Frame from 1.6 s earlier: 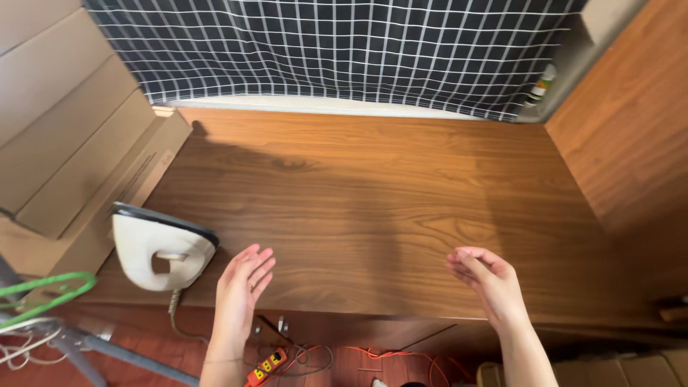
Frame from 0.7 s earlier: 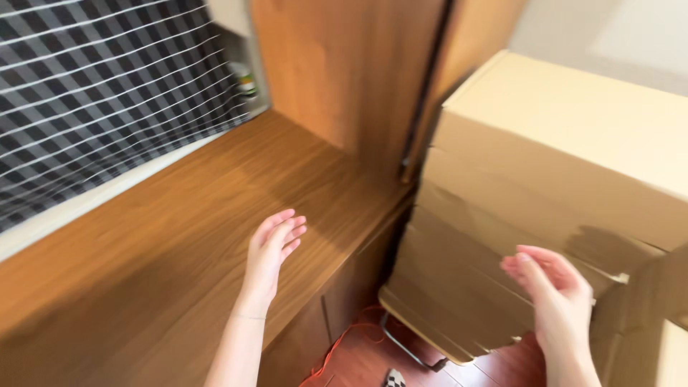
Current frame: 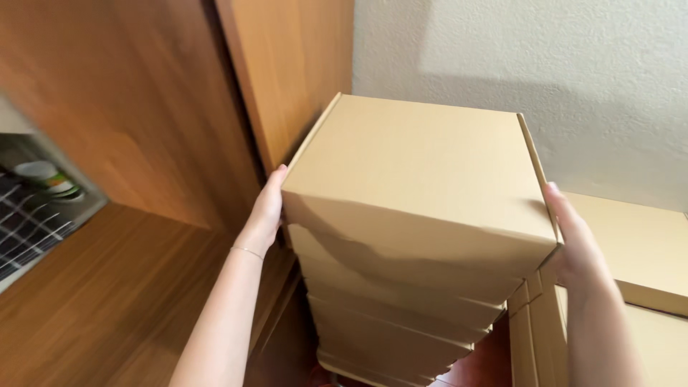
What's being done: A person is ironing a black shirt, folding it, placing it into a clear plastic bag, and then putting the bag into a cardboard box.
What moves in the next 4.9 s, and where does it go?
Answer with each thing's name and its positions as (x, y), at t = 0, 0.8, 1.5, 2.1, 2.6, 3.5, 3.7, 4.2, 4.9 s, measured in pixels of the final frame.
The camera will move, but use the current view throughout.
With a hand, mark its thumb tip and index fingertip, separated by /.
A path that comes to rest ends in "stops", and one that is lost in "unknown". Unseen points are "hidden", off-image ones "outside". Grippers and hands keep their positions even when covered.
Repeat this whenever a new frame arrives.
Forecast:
brown cardboard box with hinged lid: (419, 181) (476, 254) outside outside (76, 365) (82, 346) (58, 340) outside outside
clear plastic zip bag: hidden hidden hidden hidden hidden hidden (20, 370) (20, 370) (99, 358)
dark blue T-shirt: hidden hidden hidden hidden hidden hidden outside outside (81, 360)
left hand: (280, 169)/(290, 173) (269, 282)/(293, 249) outside outside outside outside outside outside outside
right hand: (547, 188)/(534, 197) (673, 337)/(650, 324) outside/(341, 383) (200, 386)/(207, 368) (165, 275)/(174, 274) (197, 246)/(202, 237) (189, 268)/(187, 267) (184, 267)/(182, 264) (141, 303)/(158, 257)

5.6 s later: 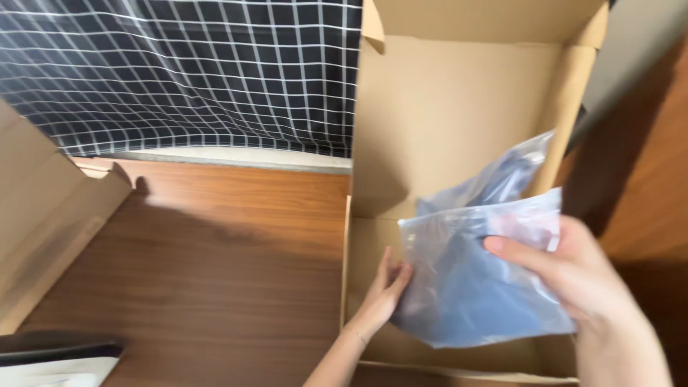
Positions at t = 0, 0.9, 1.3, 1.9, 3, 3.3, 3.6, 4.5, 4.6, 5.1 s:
clear plastic zip bag: (484, 263) (236, 206) (256, 213) (241, 215) (244, 253) (251, 255) (243, 258) (231, 256) stops
dark blue T-shirt: (484, 269) (252, 207) (269, 214) (273, 205) stops
left hand: (403, 269)/(385, 251) (209, 220)/(197, 209) (231, 215)/(225, 208) (189, 261)/(183, 259) (179, 333)/(188, 322) (161, 337)/(170, 331) (175, 335)/(177, 334) (164, 336)/(170, 335) (162, 337)/(168, 336) (184, 344)/(170, 332)
right hand: (488, 247)/(491, 235) (307, 200)/(316, 194) (325, 224)/(346, 215) (315, 292)/(327, 272) (352, 312)/(356, 302) (236, 337)/(238, 327) (170, 348)/(171, 336) (303, 356)/(311, 357) (314, 352)/(323, 362) (292, 372)/(296, 341)

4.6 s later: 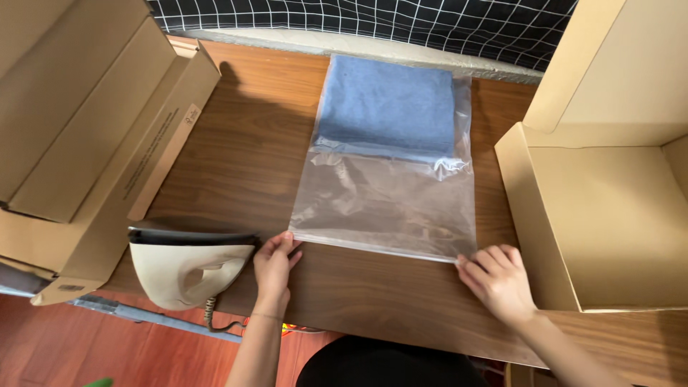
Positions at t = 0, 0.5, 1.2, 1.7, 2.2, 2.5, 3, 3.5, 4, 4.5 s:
clear plastic zip bag: (388, 158) (390, 161) (388, 154) (385, 156) (387, 171) (395, 174) (402, 156) (409, 137) stops
dark blue T-shirt: (387, 108) (387, 108) (387, 108) (387, 105) (387, 131) (394, 158) (386, 269) outside (364, 215) (420, 172)
left hand: (285, 237)/(288, 236) (316, 245)/(293, 232) (402, 212)/(388, 205) (394, 131)/(391, 162) (409, 141)/(392, 169) (400, 193)/(392, 195) (364, 308)/(373, 296) outside/(314, 386) (350, 236)/(346, 212) (416, 193)/(388, 176)
right hand: (455, 263)/(464, 272) (429, 278)/(431, 251) (398, 224)/(395, 220) (407, 161)/(402, 154) (414, 96)/(415, 89) (408, 100)/(413, 94) (392, 113)/(409, 94) (388, 116)/(387, 77) (433, 173)/(434, 244) (468, 131)/(456, 139)

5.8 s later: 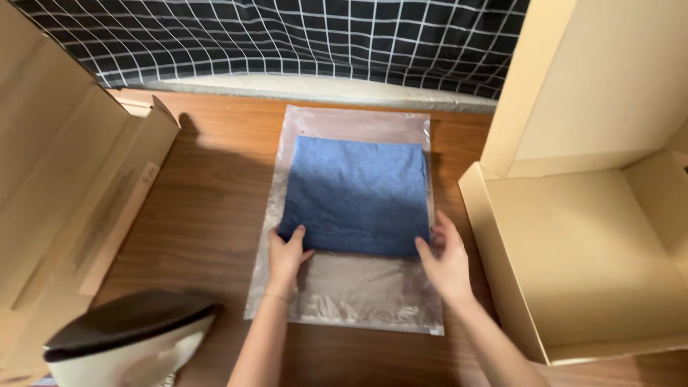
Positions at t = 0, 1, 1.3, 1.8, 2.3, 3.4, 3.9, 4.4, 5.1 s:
clear plastic zip bag: (350, 220) (362, 237) (376, 247) (369, 243) outside stops
dark blue T-shirt: (357, 196) (356, 196) (356, 196) (356, 196) (356, 196) (364, 237) outside outside outside
left hand: (301, 227)/(279, 226) (429, 321)/(433, 334) (375, 311)/(379, 320) (259, 306)/(265, 309) (273, 301)/(254, 309) (290, 293)/(304, 291) outside outside outside
right hand: (415, 243)/(436, 218) (427, 318)/(434, 335) (432, 316)/(443, 333) (434, 311)/(446, 329) (435, 295)/(446, 291) (392, 225)/(383, 217) (350, 355)/(327, 352) outside outside

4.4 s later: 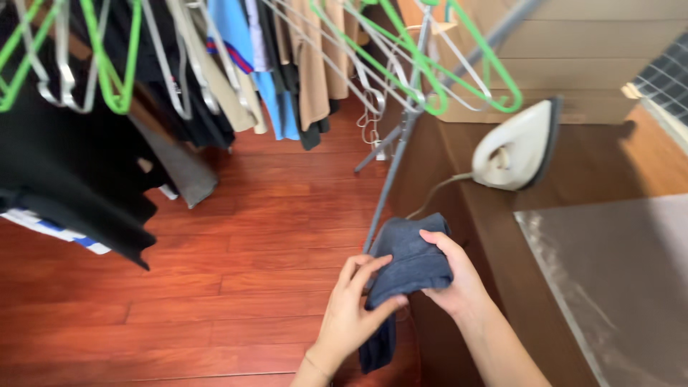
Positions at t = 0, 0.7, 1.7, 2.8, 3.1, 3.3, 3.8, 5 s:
dark blue T-shirt: (406, 269) (248, 245) (270, 249) (262, 255) (251, 241) (259, 232) (304, 241) (328, 177)
green plastic hanger: (484, 59) (484, 59) (484, 59) (484, 59) (484, 59) (484, 59) (484, 59) (458, 60)
left hand: (402, 307)/(389, 263) (242, 222)/(254, 225) (174, 251)/(166, 253) (277, 198)/(278, 217) (268, 185)/(272, 206) (251, 181)/(262, 199) (299, 218)/(297, 190) (317, 162)/(330, 152)
right hand: (419, 235)/(412, 244) (265, 250)/(268, 235) (337, 177)/(338, 171) (293, 247)/(295, 234) (272, 229)/(284, 208) (296, 209)/(292, 202) (320, 196)/(314, 203) (460, 43)/(458, 50)

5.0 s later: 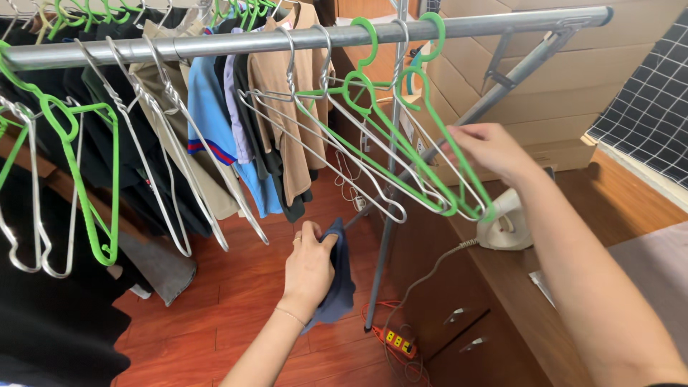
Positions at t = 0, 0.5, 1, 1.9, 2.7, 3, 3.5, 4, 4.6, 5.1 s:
dark blue T-shirt: (335, 274) (343, 320) (325, 335) (273, 346) (291, 363) (285, 361) (320, 375) (369, 378) (473, 346) (464, 207)
green plastic hanger: (443, 145) (423, 132) (484, 224) (368, 323) (364, 298) (332, 312) (358, 319) (423, 319) (506, 250) (457, 78)
left hand: (319, 258)/(330, 244) (314, 278)/(326, 263) (296, 297)/(313, 278) (305, 317)/(318, 282) (281, 310)/(270, 307) (250, 326)/(244, 319) (283, 329)/(285, 314) (300, 327)/(299, 315) (371, 268)/(373, 256) (355, 213)/(360, 211)
right hand: (444, 133)/(440, 136) (422, 135)/(424, 125) (497, 216)/(502, 243) (387, 346)/(373, 335) (348, 361)/(371, 347) (410, 346)/(411, 337) (391, 341)/(403, 306) (455, 339)/(453, 333) (531, 291)/(531, 310) (492, 119)/(491, 131)

